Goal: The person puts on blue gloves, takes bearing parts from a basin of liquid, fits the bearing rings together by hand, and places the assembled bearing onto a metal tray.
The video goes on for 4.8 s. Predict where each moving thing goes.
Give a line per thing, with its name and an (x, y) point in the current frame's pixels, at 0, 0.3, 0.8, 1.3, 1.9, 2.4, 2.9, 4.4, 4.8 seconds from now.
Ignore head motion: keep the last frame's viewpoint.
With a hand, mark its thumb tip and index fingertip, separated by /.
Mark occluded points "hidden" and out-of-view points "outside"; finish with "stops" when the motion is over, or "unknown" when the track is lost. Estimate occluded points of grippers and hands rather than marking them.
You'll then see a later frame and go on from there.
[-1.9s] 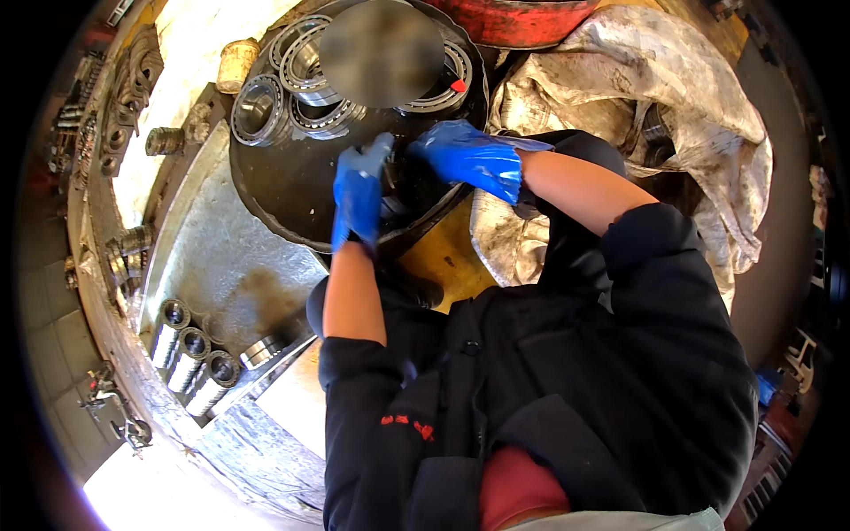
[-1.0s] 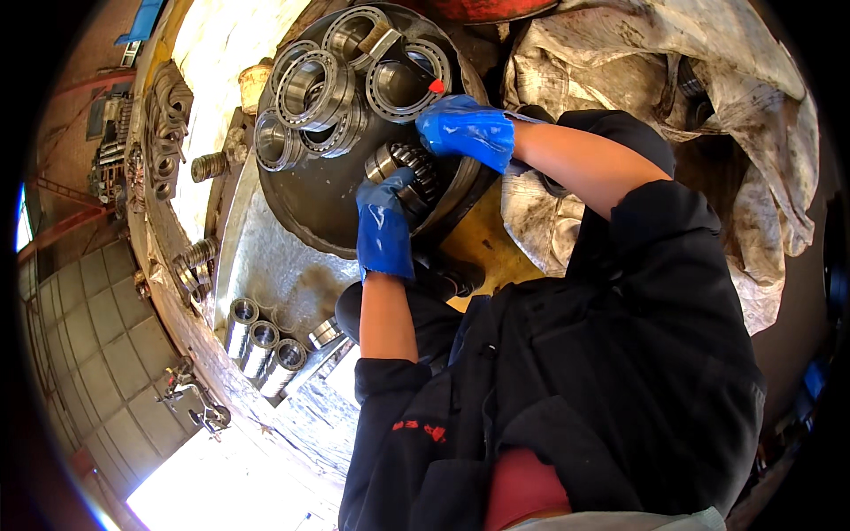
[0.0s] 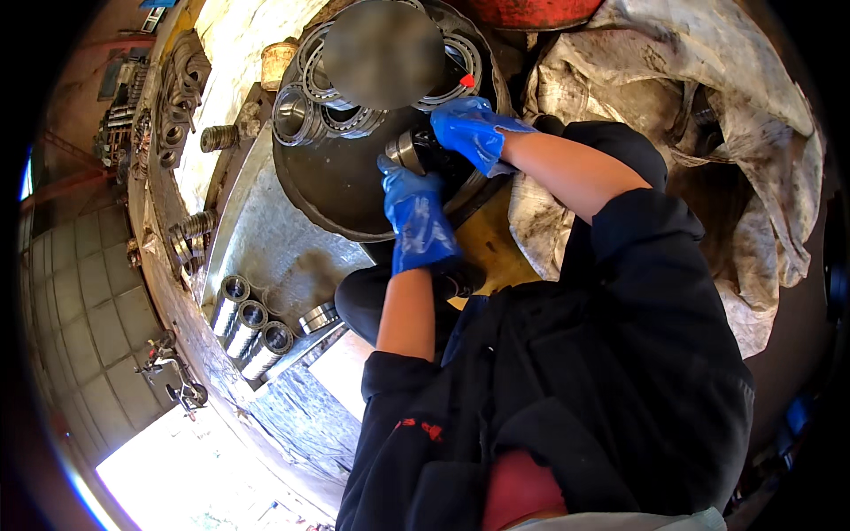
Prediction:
left hand: (435, 166)/(380, 166) (396, 188)/(365, 173) (405, 180)/(374, 173) (406, 184)/(385, 182) (402, 177)/(385, 175) (403, 177)/(384, 173) (403, 176)/(389, 173) (405, 170)/(388, 164) (406, 167)/(389, 163)
right hand: (453, 131)/(456, 128) (415, 145)/(419, 135) (417, 164)/(424, 149) (419, 169)/(433, 135) (398, 171)/(418, 135) (416, 177)/(428, 140) (418, 176)/(417, 129) (425, 162)/(435, 127) (405, 155)/(409, 146)

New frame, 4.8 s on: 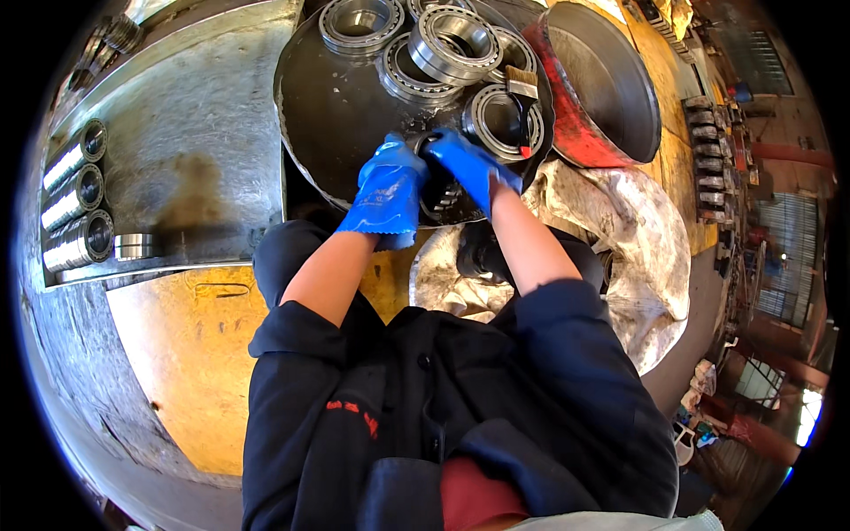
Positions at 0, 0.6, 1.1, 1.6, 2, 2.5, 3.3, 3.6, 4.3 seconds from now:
right hand: (427, 157)/(424, 150) (419, 175)/(425, 150) (417, 161)/(426, 143) (418, 159)/(419, 143) (422, 155)/(415, 138) (420, 153)/(425, 142) (428, 169)/(434, 147) (420, 153)/(413, 145) (425, 164)/(434, 150)

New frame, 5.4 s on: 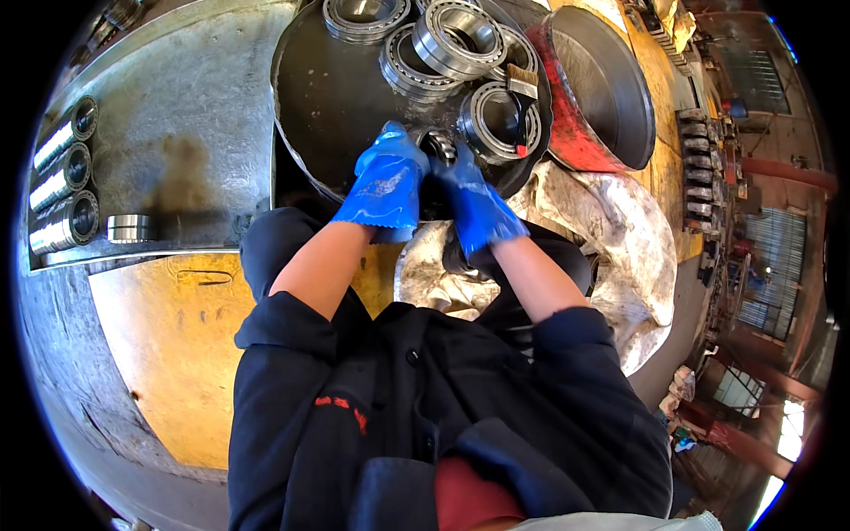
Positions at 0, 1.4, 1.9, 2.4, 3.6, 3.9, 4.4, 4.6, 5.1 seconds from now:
steel roller bearing: (434, 151) (415, 164) (407, 166) (394, 173) (386, 174) (392, 156) (402, 156) (399, 171) (404, 160)
left hand: (414, 154)/(395, 138) (394, 152)/(374, 128) (384, 154)/(378, 134) (389, 151)/(374, 132) (375, 146)/(365, 123) (380, 151)/(363, 126) (384, 149)/(368, 125) (391, 150)/(379, 128) (383, 150)/(366, 125)
right hand: (424, 159)/(437, 136) (430, 213)/(447, 195) (424, 210)/(439, 193) (403, 134)/(402, 132) (376, 135)/(378, 126) (392, 184)/(426, 164) (407, 180)/(439, 169) (410, 135)/(423, 127) (417, 192)/(438, 183)

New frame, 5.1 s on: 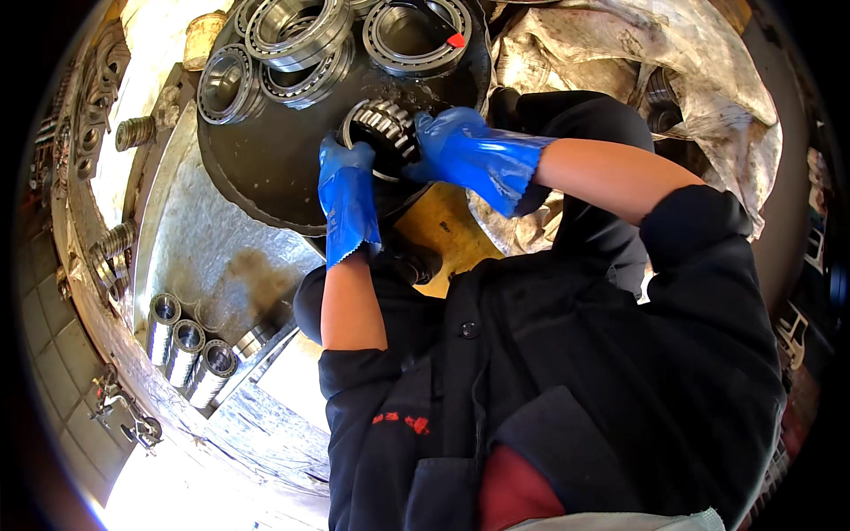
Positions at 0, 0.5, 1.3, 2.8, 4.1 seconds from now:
left hand: (358, 145)/(333, 136) (361, 145)/(338, 131) (333, 113)/(356, 111) (376, 118)/(350, 120) (374, 120)/(355, 121)
right hand: (409, 157)/(427, 128) (430, 133)/(438, 134) (418, 152)/(410, 144) (400, 154)/(394, 149) (422, 160)/(412, 156)

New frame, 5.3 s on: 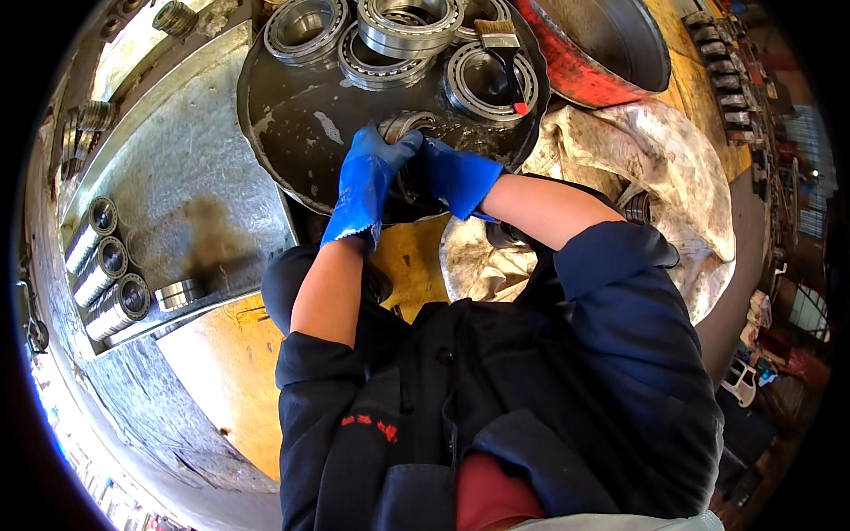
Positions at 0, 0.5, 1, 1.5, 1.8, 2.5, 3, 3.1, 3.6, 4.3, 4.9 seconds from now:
steel roller bearing: (409, 143) (406, 144) (407, 144) (404, 146) (412, 141) (410, 148) (414, 143) (414, 147) (407, 160) (410, 165) (416, 167)
right hand: (402, 177)/(397, 170) (402, 178)/(398, 172) (405, 176)/(402, 173) (412, 178)/(409, 178) (409, 173)/(406, 173) (408, 177)/(404, 166) (424, 155)/(413, 159) (426, 182)/(416, 174) (416, 129)/(400, 139) (432, 133)/(418, 141) (428, 128)/(411, 147)

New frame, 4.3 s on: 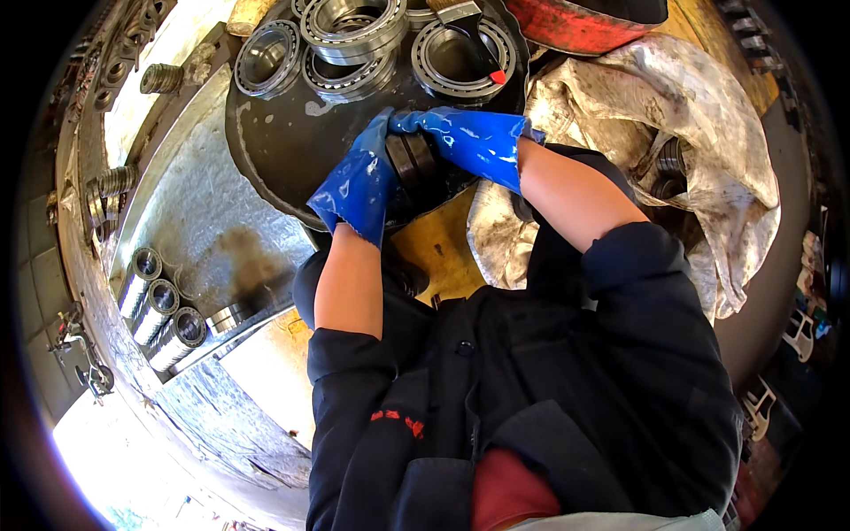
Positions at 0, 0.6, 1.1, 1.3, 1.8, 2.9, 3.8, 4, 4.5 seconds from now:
steel roller bearing: (413, 158) (416, 160) (411, 138) (407, 136) (389, 120) (405, 126) (423, 102) stops
left hand: (417, 125)/(414, 110) (388, 110)/(403, 111) (416, 137)/(415, 138) (400, 126)/(414, 129) (319, 127)/(353, 101) (377, 106)/(416, 94) (388, 96)/(425, 87) (392, 98)/(430, 87) (388, 103)/(423, 88)
right hand: (421, 124)/(413, 134) (410, 122)/(403, 143) (427, 170)/(439, 159) (409, 168)/(413, 160) (365, 175)/(384, 144) (398, 182)/(417, 148) (427, 138)/(432, 111) (426, 140)/(433, 114) (414, 144)/(428, 115)

